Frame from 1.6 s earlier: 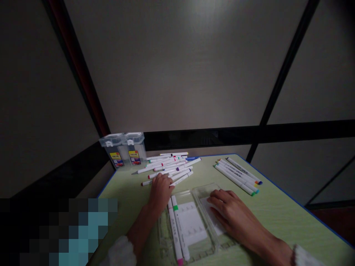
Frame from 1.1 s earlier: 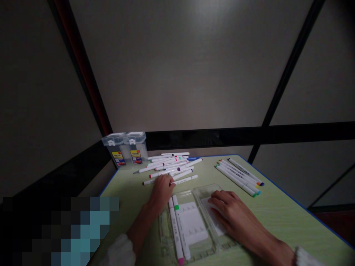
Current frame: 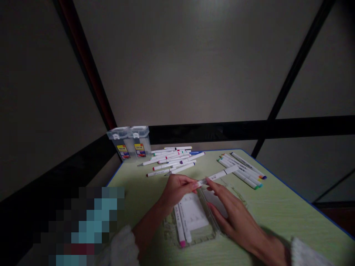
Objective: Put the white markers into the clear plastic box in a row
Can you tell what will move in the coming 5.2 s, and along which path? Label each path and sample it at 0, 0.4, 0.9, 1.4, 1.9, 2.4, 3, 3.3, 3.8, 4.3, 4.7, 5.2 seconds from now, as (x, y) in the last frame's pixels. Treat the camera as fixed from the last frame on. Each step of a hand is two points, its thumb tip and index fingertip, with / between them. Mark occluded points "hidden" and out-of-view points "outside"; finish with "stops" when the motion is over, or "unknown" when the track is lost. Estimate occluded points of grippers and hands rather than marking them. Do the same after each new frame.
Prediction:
white marker with black end: (216, 177) (202, 183) (195, 187) (188, 190) (189, 198) (188, 207) (188, 211) stops
left hand: (201, 185)/(200, 185) (204, 201)/(206, 204) (196, 192)/(194, 193) (172, 174)/(172, 173) (178, 176)/(174, 179) (177, 181)/(181, 183) (179, 189)/(182, 188) (179, 190)/(181, 188) (182, 194)/(181, 188) stops
right hand: (211, 204)/(206, 180) (209, 214)/(199, 191) (208, 217)/(193, 204) (213, 216)/(200, 206) (209, 227)/(198, 217) (199, 238)/(192, 223) (197, 244)/(193, 236) (197, 248)/(191, 237) stops

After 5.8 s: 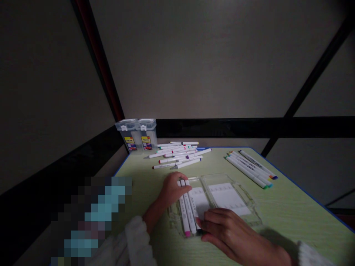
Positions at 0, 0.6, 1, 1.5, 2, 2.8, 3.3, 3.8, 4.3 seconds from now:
left hand: (188, 188)/(187, 181) (188, 188)/(187, 181) (188, 188)/(186, 181) (189, 189)/(187, 181) (188, 185)/(185, 177) (174, 174)/(177, 166) (174, 173)/(176, 170) (173, 172)/(175, 167) (175, 169)/(175, 168)
right hand: (203, 239)/(198, 233) (201, 236)/(190, 227) (200, 236)/(194, 234) (201, 240)/(194, 228) stops

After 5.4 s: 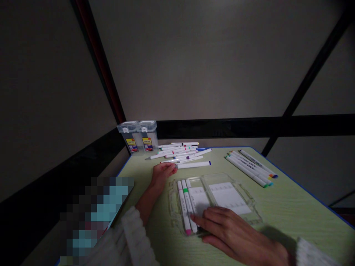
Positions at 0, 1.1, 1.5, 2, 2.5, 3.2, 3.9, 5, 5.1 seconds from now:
white marker with blue cap and gray tip: (192, 165) (200, 181) (197, 180) (196, 182) (198, 187) (198, 199) (198, 199) (200, 202) (200, 202)
left hand: (177, 165)/(175, 165) (183, 172)/(182, 172) (183, 170)/(181, 165) (182, 169)/(176, 167) (184, 170)/(185, 167) (188, 178)/(192, 176) (188, 180)/(193, 179) (191, 187)/(199, 185) (191, 187)/(199, 185)
right hand: (203, 241)/(191, 220) (226, 200)/(211, 191) (221, 201)/(209, 192) (215, 206)/(204, 201) (210, 214)/(201, 204) (207, 230)/(200, 227) (207, 238)/(200, 224) (212, 239)/(199, 204) (212, 240)/(199, 204)

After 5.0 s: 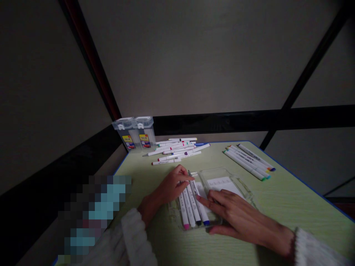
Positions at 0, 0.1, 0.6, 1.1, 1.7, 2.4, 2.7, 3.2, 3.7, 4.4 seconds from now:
white marker with blue cap and gray tip: (197, 197) (198, 197) (197, 197) (198, 198) (198, 198) (198, 198) (198, 197) (198, 197) (198, 193) (212, 173)
left hand: (189, 183)/(197, 181) (189, 183)/(197, 180) (190, 181)/(197, 182) (189, 180)/(197, 183) (187, 181)/(198, 180) (187, 181)/(198, 180) (188, 181)/(198, 180) (189, 182)/(198, 182) (188, 181)/(197, 180) (185, 182)/(193, 169)
right hand: (210, 233)/(197, 199) (210, 234)/(197, 199) (211, 230)/(198, 198) (211, 231)/(198, 199) (209, 233)/(199, 200) (207, 227)/(199, 203) (207, 226)/(201, 205) (205, 223)/(200, 205) (206, 219)/(199, 216) (220, 191)/(212, 186)

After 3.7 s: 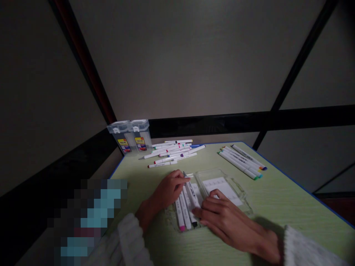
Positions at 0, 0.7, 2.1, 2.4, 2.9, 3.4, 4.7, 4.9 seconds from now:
white marker with blue cap and gray tip: (192, 194) (206, 175) (226, 165) (227, 165) (227, 165) (226, 164) stops
left hand: (184, 183)/(192, 181) (181, 184)/(188, 171) (182, 183)/(190, 183) (180, 185)/(188, 190) stops
right hand: (201, 220)/(194, 218) (214, 191)/(206, 187) (238, 175)/(233, 168) (240, 176)/(236, 171) (239, 177)/(235, 172) (234, 176)/(231, 174) (226, 178)/(223, 169) (226, 179)/(223, 170)

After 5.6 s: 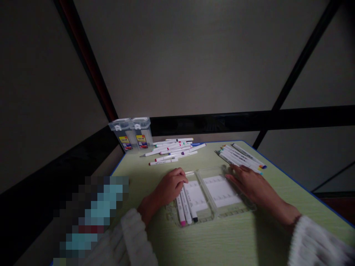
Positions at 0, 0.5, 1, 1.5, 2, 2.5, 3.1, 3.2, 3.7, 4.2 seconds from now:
white marker with brown end: (163, 161) (163, 161) (163, 161) (163, 161) (163, 161) (163, 161) (165, 164) (166, 164) (169, 165) (184, 164)
left hand: (182, 182)/(189, 185) (190, 192)/(190, 185) (191, 193)/(191, 186) (191, 193)/(191, 186) (188, 192)/(189, 184) (157, 165)/(159, 159) (157, 168)/(159, 165) (159, 168)/(160, 166) (162, 168)/(163, 168) (180, 167)/(181, 168)
right hand: (229, 175)/(230, 168) (227, 176)/(226, 168) (226, 178)/(221, 171) (227, 178)/(221, 171) (225, 177)/(219, 170) (223, 178)/(217, 171) (218, 188)/(209, 181) (219, 188)/(209, 182) (218, 189)/(208, 183) (214, 193)/(202, 180)

